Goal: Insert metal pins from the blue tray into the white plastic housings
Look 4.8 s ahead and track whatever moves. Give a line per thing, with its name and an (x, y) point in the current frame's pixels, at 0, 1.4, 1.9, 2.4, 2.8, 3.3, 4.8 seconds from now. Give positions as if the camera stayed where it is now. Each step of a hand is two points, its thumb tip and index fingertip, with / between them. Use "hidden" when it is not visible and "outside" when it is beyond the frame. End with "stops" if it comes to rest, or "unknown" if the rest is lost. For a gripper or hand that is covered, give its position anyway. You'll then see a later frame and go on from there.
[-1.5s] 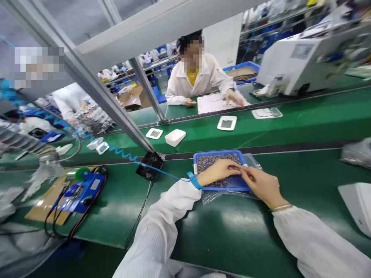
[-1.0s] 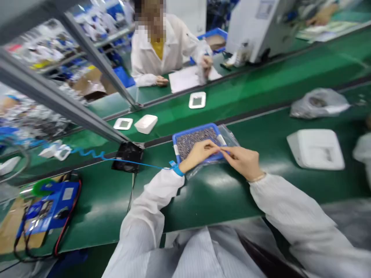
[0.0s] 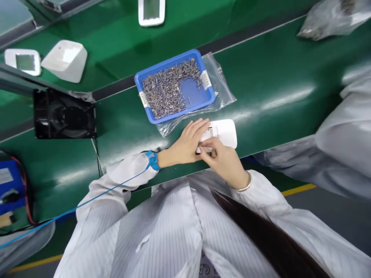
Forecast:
white plastic housing: (219, 135) (196, 143) (191, 146) (190, 147) (201, 141) (205, 143) (7, 63)
yellow-handled pressing tool: hidden (208, 145) (198, 135) (189, 142) (195, 144) hidden hidden
left hand: (210, 154)/(213, 125) (200, 140)/(203, 122) (207, 143)/(207, 130) (206, 145)/(207, 129) (201, 144)/(205, 126) (211, 152)/(213, 124) (192, 114)/(197, 95)
right hand: (200, 150)/(201, 146) (231, 131)/(189, 144) (201, 122)/(188, 127) (206, 123)/(196, 141) (222, 146)/(217, 162) unknown

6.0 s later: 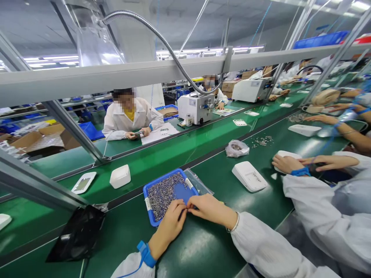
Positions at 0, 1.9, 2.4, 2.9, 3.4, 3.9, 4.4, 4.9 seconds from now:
white plastic housing: (250, 176) (214, 241) (215, 240) (216, 242) (216, 240) (216, 239) (219, 242) (220, 251)
yellow-handled pressing tool: hidden hidden hidden hidden (248, 261) (248, 261) (238, 259) (226, 258)
left hand: (185, 210)/(189, 208) outside/(204, 222) outside/(205, 222) outside/(205, 222) unknown
right hand: (190, 210)/(188, 208) (204, 257)/(208, 264) (206, 254)/(208, 260) (207, 256)/(207, 260) (206, 254)/(207, 261) (201, 258)/(205, 259) (200, 254)/(205, 255) (221, 247)/(209, 262)

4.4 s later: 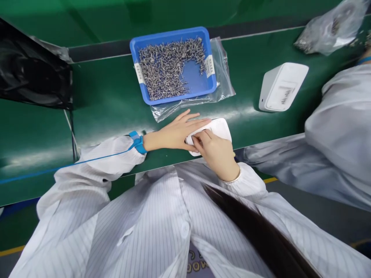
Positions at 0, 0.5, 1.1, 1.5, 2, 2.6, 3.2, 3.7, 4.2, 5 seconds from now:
white plastic housing: (212, 133) (205, 138) (197, 140) (197, 139) (196, 138) (195, 139) (206, 134) (215, 138) outside outside
yellow-handled pressing tool: (231, 150) (225, 149) (201, 131) (200, 130) (204, 130) (200, 129) (202, 137) (218, 112) (236, 86) (236, 86)
left hand: (202, 150)/(209, 120) (199, 135)/(210, 120) (193, 136)/(209, 119) (194, 136)/(209, 119) (199, 138)/(212, 120) (201, 139)/(212, 120) (198, 141)/(209, 118) (208, 155)/(220, 122) outside (199, 127)/(201, 101)
right hand: (195, 137)/(197, 138) (248, 150)/(212, 151) (234, 108)/(206, 131) (237, 113)/(202, 123) (247, 107)/(211, 121) (240, 111)/(204, 121) (231, 157)/(215, 161) (196, 74)/(192, 68) (187, 82)/(186, 80) (186, 81)/(185, 79)

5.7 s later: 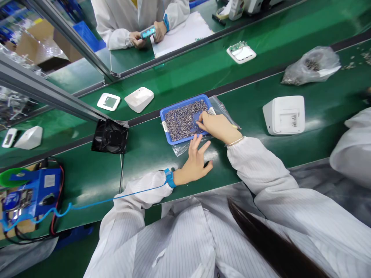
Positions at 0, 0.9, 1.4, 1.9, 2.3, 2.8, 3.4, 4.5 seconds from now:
white plastic housing: (284, 115) (281, 117) (226, 157) (223, 154) (225, 154) (224, 155) (219, 157) (213, 162)
yellow-handled pressing tool: (236, 127) hidden hidden hidden hidden hidden (220, 161) (208, 153)
left hand: (212, 160)/(210, 142) (214, 169)/(221, 152) (223, 182)/(217, 145) (222, 183)/(218, 146) (223, 183)/(220, 147) (224, 182)/(219, 147) (215, 161)/(214, 141) (218, 161)/(219, 144)
right hand: (200, 122)/(203, 119) (274, 135)/(271, 133) (216, 164)/(214, 165) (218, 159)/(220, 163) (214, 159)/(216, 159) (214, 159)/(217, 162) (233, 138)/(221, 156) (224, 127)/(217, 144)

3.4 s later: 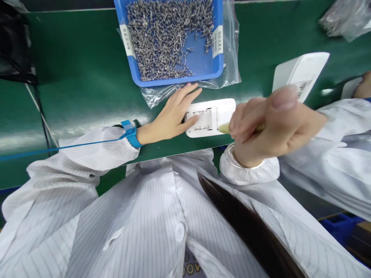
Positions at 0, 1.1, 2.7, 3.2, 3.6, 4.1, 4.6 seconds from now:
white plastic housing: (210, 117) (197, 124) (210, 119) (227, 113) hidden hidden hidden
yellow-handled pressing tool: (225, 128) (199, 111) hidden (251, 59) (251, 59) (251, 59) hidden
small metal pin: hidden hidden hidden hidden hidden (193, 39) (202, 48)
left hand: (200, 122)/(205, 93) (202, 123)/(209, 99) (202, 127)/(210, 97) (206, 141)/(224, 95) (197, 38)/outside (193, 45)/(197, 35) (186, 47)/(190, 41)
right hand: (276, 84)/(220, 118) (256, 56)/(217, 97) unknown

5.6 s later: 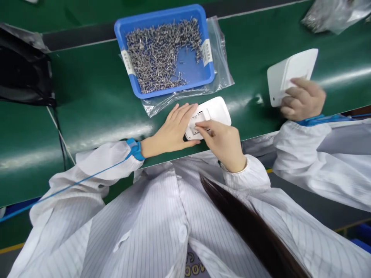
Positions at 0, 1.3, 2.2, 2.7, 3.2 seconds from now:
white plastic housing: (209, 117) (210, 118) (204, 127) (204, 128) (199, 130)
left hand: (200, 144)/(201, 106) (199, 136)/(204, 111) (197, 127)/(199, 109) (194, 127)/(198, 109) (199, 129)/(201, 109)
right hand: (197, 128)/(196, 125) (194, 126)/(195, 127) (229, 71)/(189, 88) (239, 66)/(201, 69) (224, 86)/(195, 109)

